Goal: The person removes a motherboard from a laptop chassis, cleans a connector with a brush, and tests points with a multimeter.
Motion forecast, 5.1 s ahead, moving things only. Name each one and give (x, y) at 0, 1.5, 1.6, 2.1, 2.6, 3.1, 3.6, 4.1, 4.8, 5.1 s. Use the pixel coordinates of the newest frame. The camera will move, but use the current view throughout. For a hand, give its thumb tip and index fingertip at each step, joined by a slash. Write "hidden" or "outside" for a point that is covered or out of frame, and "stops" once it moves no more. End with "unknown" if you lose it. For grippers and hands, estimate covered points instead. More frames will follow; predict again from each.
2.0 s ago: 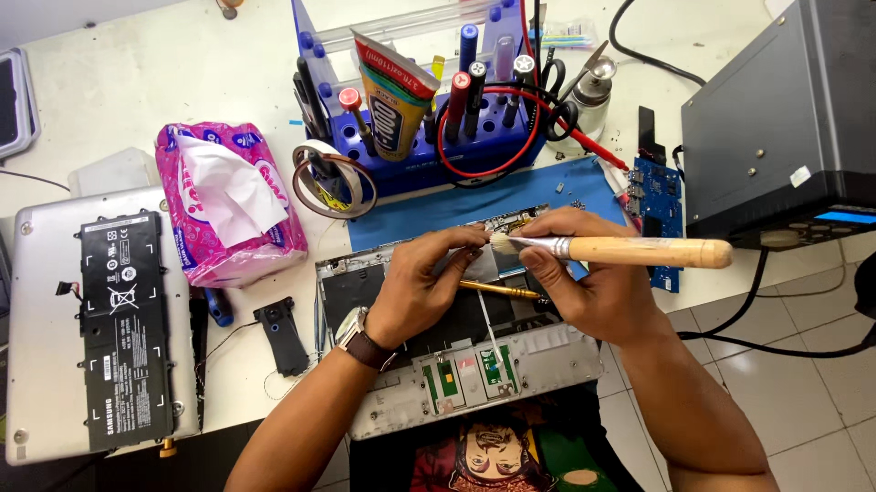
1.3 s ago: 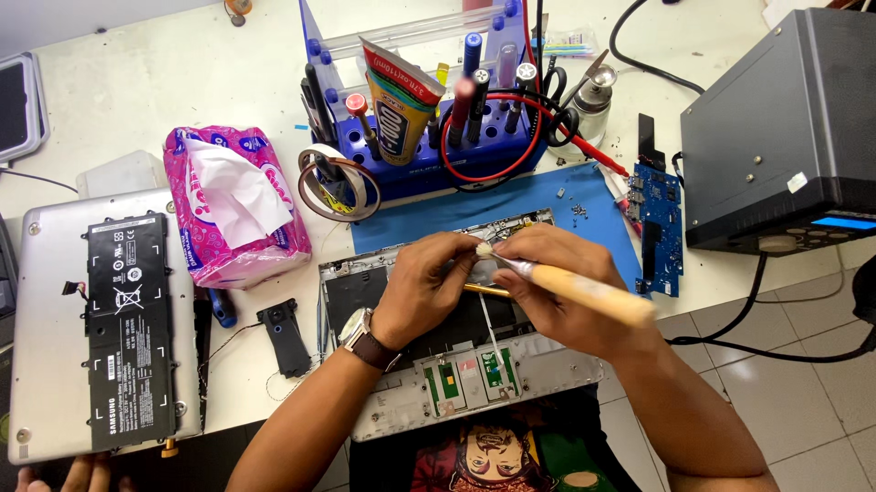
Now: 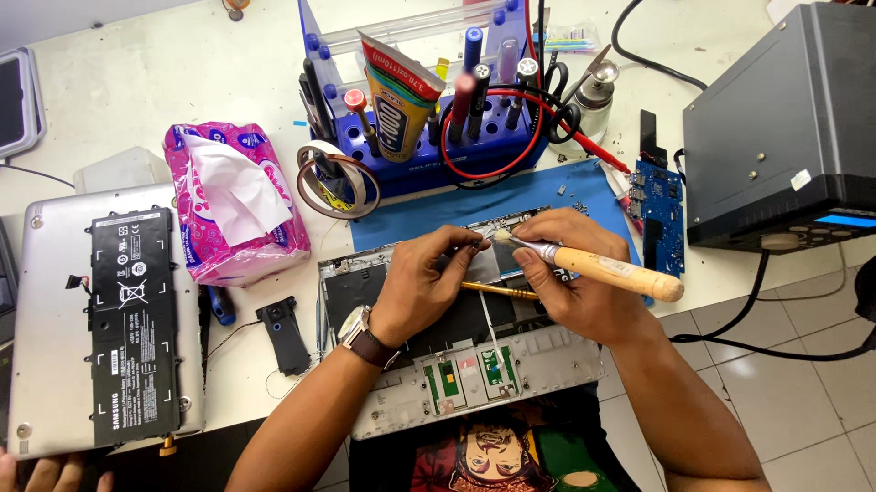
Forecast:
wooden-handled brush: (587, 264) (559, 230) (559, 228) (531, 240) (543, 235) (546, 261) (528, 262) (531, 261) (489, 257) (493, 260)
left hand: (471, 247)/(486, 239) (483, 262)/(484, 249) (482, 258)/(482, 251) (480, 252)/(484, 243) (482, 255)/(485, 256) (488, 262)/(492, 264) (482, 254)/(480, 255) (478, 247)/(484, 244) (461, 269)/(457, 264) (463, 274)/(462, 267)
right hand: (516, 247)/(518, 243) (521, 231)/(513, 231) (521, 230)/(515, 229) (508, 234)/(511, 256) (510, 232)/(511, 242) (497, 250)/(494, 247) (515, 252)/(500, 249) (509, 248)/(507, 249) (513, 255)/(503, 254) (513, 258)/(510, 258)

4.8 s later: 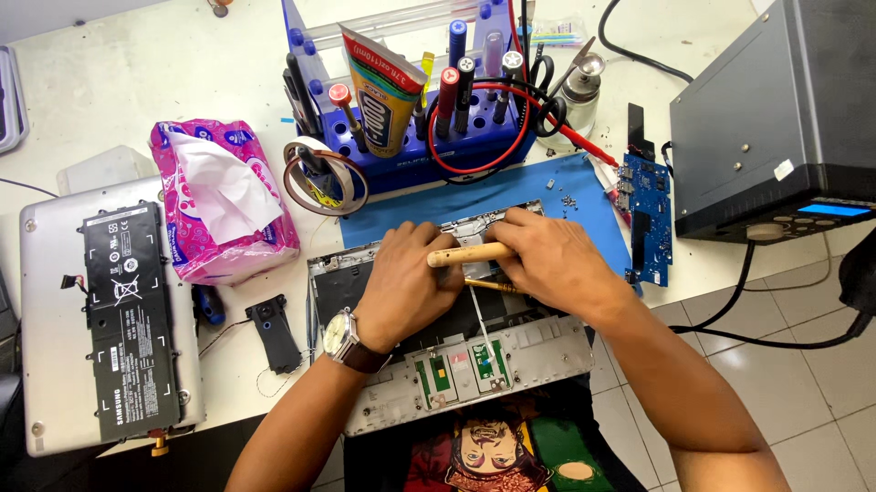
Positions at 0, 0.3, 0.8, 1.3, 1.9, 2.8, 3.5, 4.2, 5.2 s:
wooden-handled brush: (479, 253) (483, 255) (488, 257) (569, 208) (596, 198) (594, 223) stops
red multimeter probe: (589, 146) (589, 146) (589, 146) (589, 146) (589, 146) (567, 139) (588, 111) (584, 158) (501, 230)
black multimeter probe: hidden hidden hidden hidden hidden hidden (573, 94) (539, 97) (463, 212)
left hand: (452, 266)/(448, 260) (454, 270)/(453, 263) (458, 270)/(457, 261) (470, 265)/(459, 255) (509, 280)/(510, 264) (510, 254)/(523, 229) (535, 212)/(529, 178) (485, 236)/(475, 219) (510, 272)/(495, 258)
right hand: (503, 250)/(494, 249) (503, 253)/(500, 254) (506, 255)/(498, 249) (583, 241)/(570, 200) (596, 237)/(596, 207) (564, 162)/(574, 130) (582, 117)/(585, 97) (553, 153)/(560, 127) (465, 237)/(467, 225)

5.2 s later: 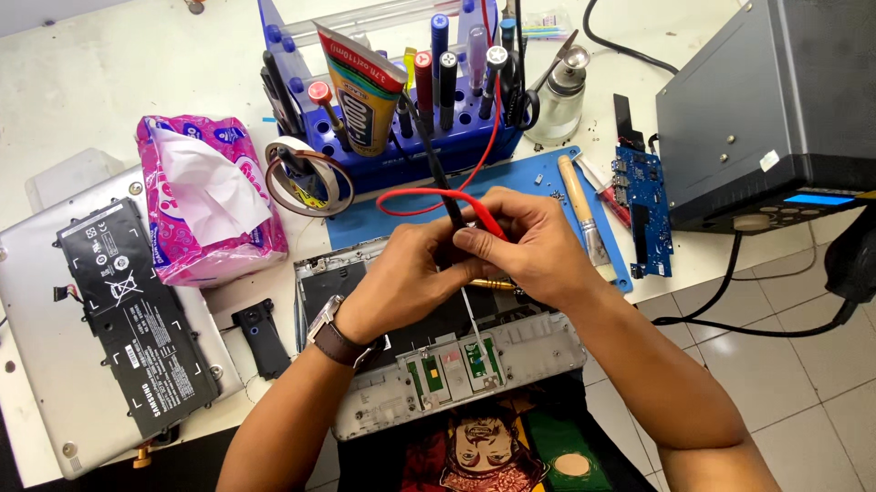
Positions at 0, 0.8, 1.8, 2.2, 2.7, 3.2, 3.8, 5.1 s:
red multimeter probe: (490, 224) (492, 245) (485, 248) (487, 248) (487, 248) (487, 248) (482, 255) (478, 257)
black multimeter probe: (450, 206) (413, 214) (426, 218) stops
left hand: (500, 267)/(484, 252) (435, 241)/(441, 235) (440, 246)/(449, 232) stops
right hand: (453, 232)/(455, 219) (477, 249)/(468, 236) (473, 258)/(470, 247) (478, 259)/(473, 249) (476, 258)/(472, 250) (476, 256)/(467, 245) (477, 263)/(470, 261) (475, 266)/(475, 271)

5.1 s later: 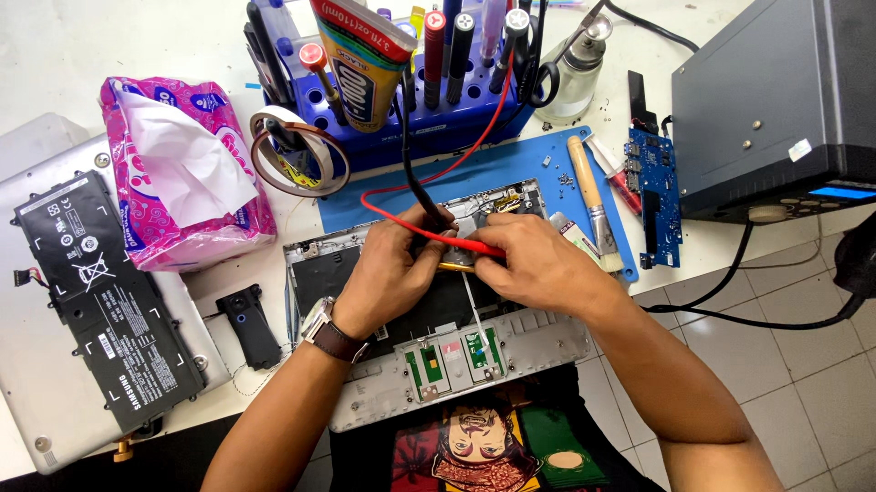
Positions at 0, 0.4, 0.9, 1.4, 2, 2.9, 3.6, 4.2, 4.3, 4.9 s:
red multimeter probe: (482, 247) (482, 248) (495, 246) (516, 244) (508, 249) (505, 280) (532, 212) (524, 211) (524, 210) (525, 219)
black multimeter probe: (428, 206) (429, 207) (439, 206) (437, 209) (450, 224) (454, 229) (459, 227) (464, 228) stops
left hand: (449, 236)/(457, 227) (449, 236)/(457, 227) (454, 243)/(464, 233) (464, 251)/(471, 237) (469, 256)/(481, 245) (473, 253)/(478, 249) (471, 254)/(467, 257) (470, 255)/(462, 258) stops
right hand: (478, 256)/(477, 261) (477, 256)/(477, 261) (481, 250)/(466, 242) (496, 252)/(475, 239) (492, 258)/(477, 216) (494, 269)/(489, 259) (502, 217)/(512, 218) (492, 213)/(504, 215) (489, 219)/(501, 218) (484, 231)/(497, 228)

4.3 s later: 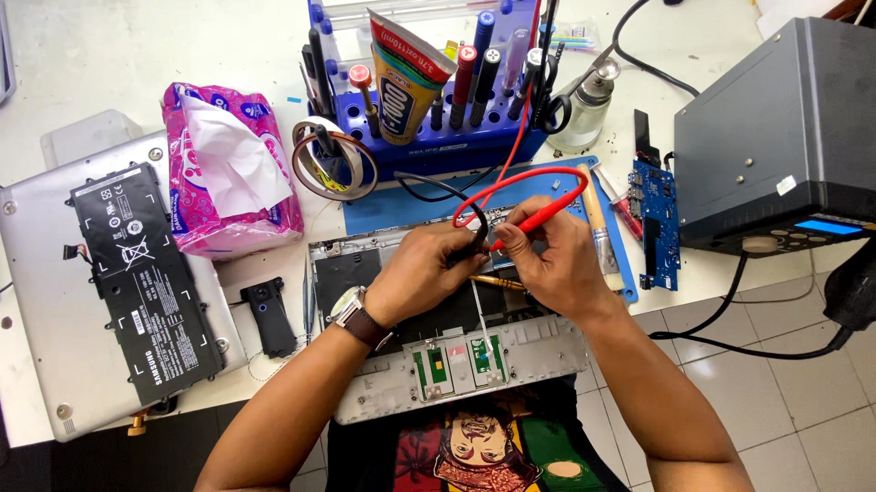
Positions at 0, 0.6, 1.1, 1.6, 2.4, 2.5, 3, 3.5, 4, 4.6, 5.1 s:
red multimeter probe: (534, 220) (534, 227) (529, 222) (531, 220) (538, 212) (538, 212) (534, 215) (535, 214) (537, 211) (497, 253) (501, 256)
black multimeter probe: (479, 235) (482, 230) (480, 226) (478, 228) (477, 225) (478, 226) (478, 227) (478, 226) (477, 225) (467, 225) (452, 228)
right hand: (501, 226)/(512, 227) (496, 236)/(508, 235) (497, 230)/(504, 229) (500, 230)/(503, 230) (509, 219)/(510, 222) (506, 219)/(509, 222) (503, 224)/(504, 227) (502, 225)/(505, 227) (514, 217)/(510, 220) (489, 259)/(486, 251) (495, 262)/(489, 250)

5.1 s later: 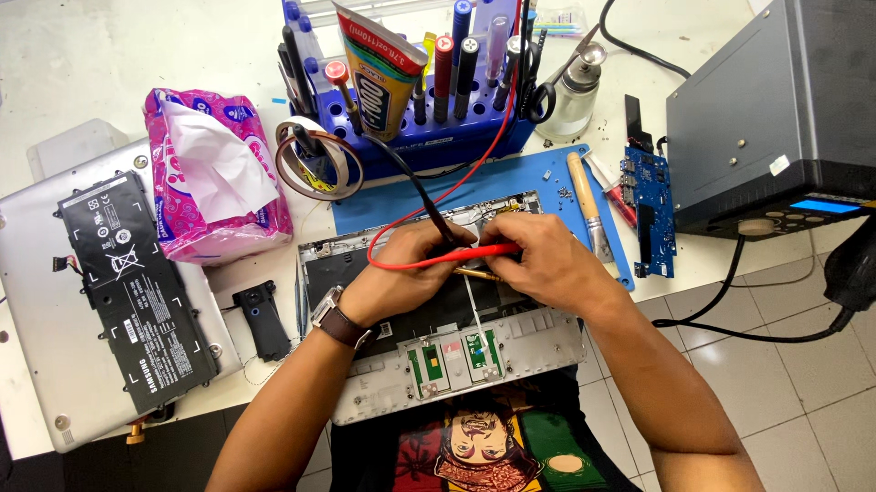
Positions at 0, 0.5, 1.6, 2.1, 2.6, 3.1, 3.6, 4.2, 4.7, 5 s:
red multimeter probe: (493, 250) (493, 249) (481, 258) (482, 257) (490, 251) (496, 247) (511, 229) (521, 200) (517, 201) (512, 203)
black multimeter probe: (441, 224) (428, 221) (428, 215) (430, 216) (441, 229) (445, 228) (440, 239) (431, 239) stops
left hand: (468, 254)/(479, 243) (461, 239)/(467, 229) (459, 236)/(461, 231) (459, 236)/(463, 233) (473, 257)/(476, 243) stops
right hand: (486, 257)/(480, 245) (488, 254)/(489, 243) (484, 258)/(487, 250) (483, 262)/(485, 249) (487, 252)/(478, 239) (495, 251)/(484, 236) (498, 241)/(488, 226) (494, 213)/(486, 216) (488, 211)/(485, 217) (481, 217)/(482, 220)

